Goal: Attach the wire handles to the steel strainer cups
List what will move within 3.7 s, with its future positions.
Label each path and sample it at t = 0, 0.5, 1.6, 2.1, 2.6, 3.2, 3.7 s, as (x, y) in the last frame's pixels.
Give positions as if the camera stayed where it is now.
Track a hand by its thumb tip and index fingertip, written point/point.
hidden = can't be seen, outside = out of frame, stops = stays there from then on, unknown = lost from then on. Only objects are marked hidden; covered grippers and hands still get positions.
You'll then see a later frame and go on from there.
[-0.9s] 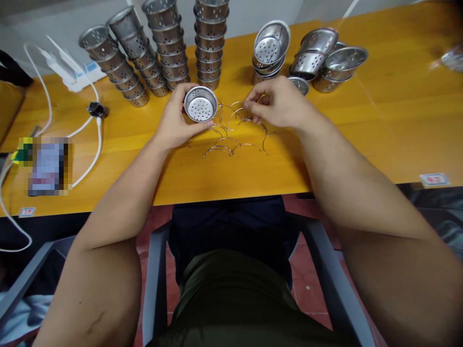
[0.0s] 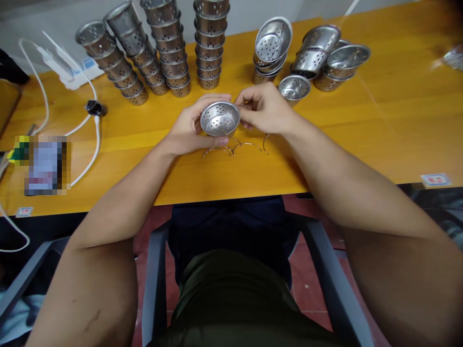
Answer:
perforated steel strainer cup: (220, 120) (214, 111) (212, 111) (213, 112) (212, 110) (233, 87) (297, 79)
curved wire handle: (238, 108) (242, 92) (223, 115) (219, 117) (218, 116) hidden hidden
left hand: (228, 149)/(226, 107) (220, 143)/(215, 95) (227, 132)/(219, 103) (225, 136)/(219, 99) (227, 132)/(217, 95) (215, 123)/(207, 84) (149, 87)/(142, 53)
right hand: (219, 117)/(234, 116) (223, 97)/(241, 95) (207, 117)/(219, 115) (211, 121)/(226, 116) (211, 124)/(222, 113) (239, 107)/(241, 107) (298, 100)/(300, 94)

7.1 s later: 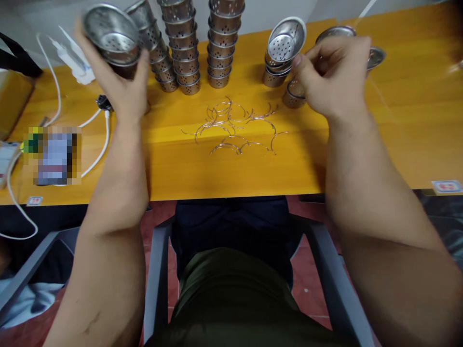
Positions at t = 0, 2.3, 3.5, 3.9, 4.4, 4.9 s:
perforated steel strainer cup: (112, 37) (209, 96) (209, 98) (216, 99) (231, 109) (232, 110)
curved wire handle: hidden hidden (257, 97) (258, 77) (241, 98) (237, 104)
left hand: (246, 154)/(218, 141) (227, 113)/(213, 72) (226, 123)/(209, 81) (228, 121)/(215, 82) (230, 139)/(229, 98) (241, 135)/(232, 100)

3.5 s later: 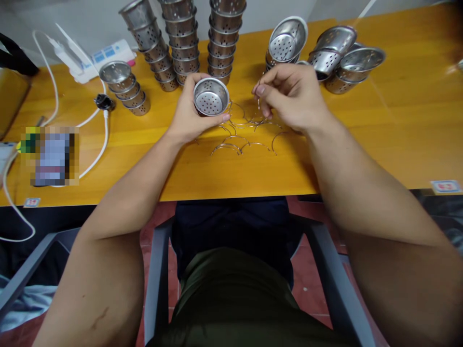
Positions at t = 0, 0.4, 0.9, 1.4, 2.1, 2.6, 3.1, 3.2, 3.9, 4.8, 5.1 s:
perforated steel strainer cup: (211, 97) (218, 99) (232, 109) (233, 110) (225, 109) (227, 106) (227, 107) (227, 106) (224, 102) (279, 76) (306, 64)
curved wire handle: (258, 97) (260, 76) (242, 98) (238, 104) (237, 113) (233, 111) (233, 113) (233, 113) (228, 109) hidden hidden
left hand: (227, 123)/(210, 80) (229, 121)/(216, 82) (231, 139)/(230, 97) (242, 135)/(233, 100) (242, 126)/(232, 99) (241, 126)/(232, 91) (239, 127)/(231, 91) (240, 127)/(232, 91) (238, 115)/(226, 84) (230, 115)/(226, 73) (231, 116)/(229, 84)
right hand: (254, 92)/(256, 94) (257, 86)/(253, 84) (227, 105)/(238, 105) (226, 105)/(237, 108) (234, 118)/(236, 112) (235, 120)/(239, 111) (228, 123)/(239, 111) (227, 125)/(238, 113) (231, 115)/(233, 98) unknown

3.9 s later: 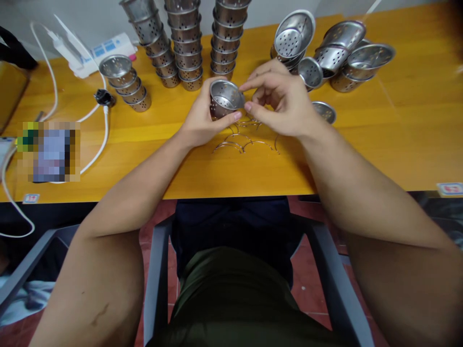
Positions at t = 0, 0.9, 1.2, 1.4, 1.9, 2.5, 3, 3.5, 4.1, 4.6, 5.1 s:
perforated steel strainer cup: (226, 98) (283, 72) (314, 58) (313, 60) (321, 58) stops
perforated steel strainer cup: (324, 112) (324, 112) (324, 112) (324, 112) (324, 112) (324, 112) (296, 112) (259, 99) (240, 93) (236, 83) (237, 88)
curved wire handle: hidden hidden hidden hidden hidden hidden (230, 122) (217, 101) (230, 105) (236, 102) (260, 88)
left hand: (240, 113)/(229, 81) (232, 112)/(228, 69) (233, 113)/(231, 80) (234, 113)/(232, 80) (231, 114)/(232, 84) (224, 124)/(234, 104) (221, 127)/(229, 124) (221, 83)/(222, 91) (238, 97)/(221, 106) (241, 93)/(227, 103) (237, 100)/(228, 71)

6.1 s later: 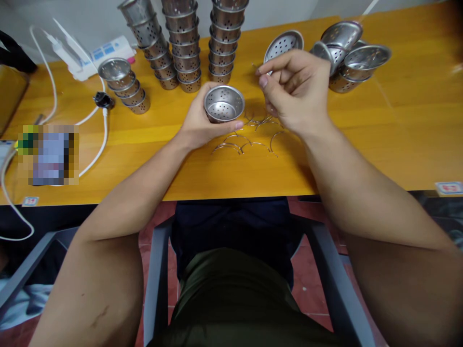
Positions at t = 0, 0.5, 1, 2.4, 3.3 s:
curved wire handle: (258, 70) (251, 79) (246, 98) (235, 120) (231, 115)
left hand: (243, 127)/(227, 92) (239, 122)/(227, 82) (246, 134)/(230, 94) (240, 134)/(235, 95) (243, 124)/(232, 89)
right hand: (259, 82)/(255, 75) (250, 88)/(248, 82) (229, 102)/(244, 99) (228, 126)/(242, 115) (232, 129)/(233, 118)

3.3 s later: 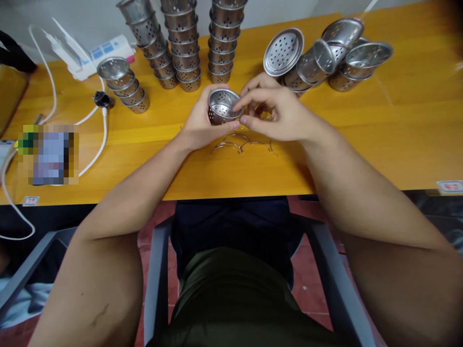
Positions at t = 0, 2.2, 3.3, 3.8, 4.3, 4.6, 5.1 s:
perforated steel strainer cup: (224, 106) (323, 110) stops
perforated steel strainer cup: (115, 71) (110, 60) (221, 94) (217, 90) (218, 90) (217, 90) (220, 96)
curved wire handle: hidden hidden hidden (238, 136) (239, 133) (238, 124) (258, 72)
left hand: (242, 123)/(232, 88) (124, 67)/(83, 70) (233, 117)/(220, 74) (227, 129)/(213, 71) (224, 115)/(215, 75) (222, 119)/(215, 75) (230, 115)/(217, 82)
right hand: (231, 129)/(232, 117) (283, 75)/(295, 84) (255, 137)/(250, 137) (249, 137)/(244, 139) (246, 142)/(242, 139) (245, 135)/(245, 138) (261, 88)/(257, 93)

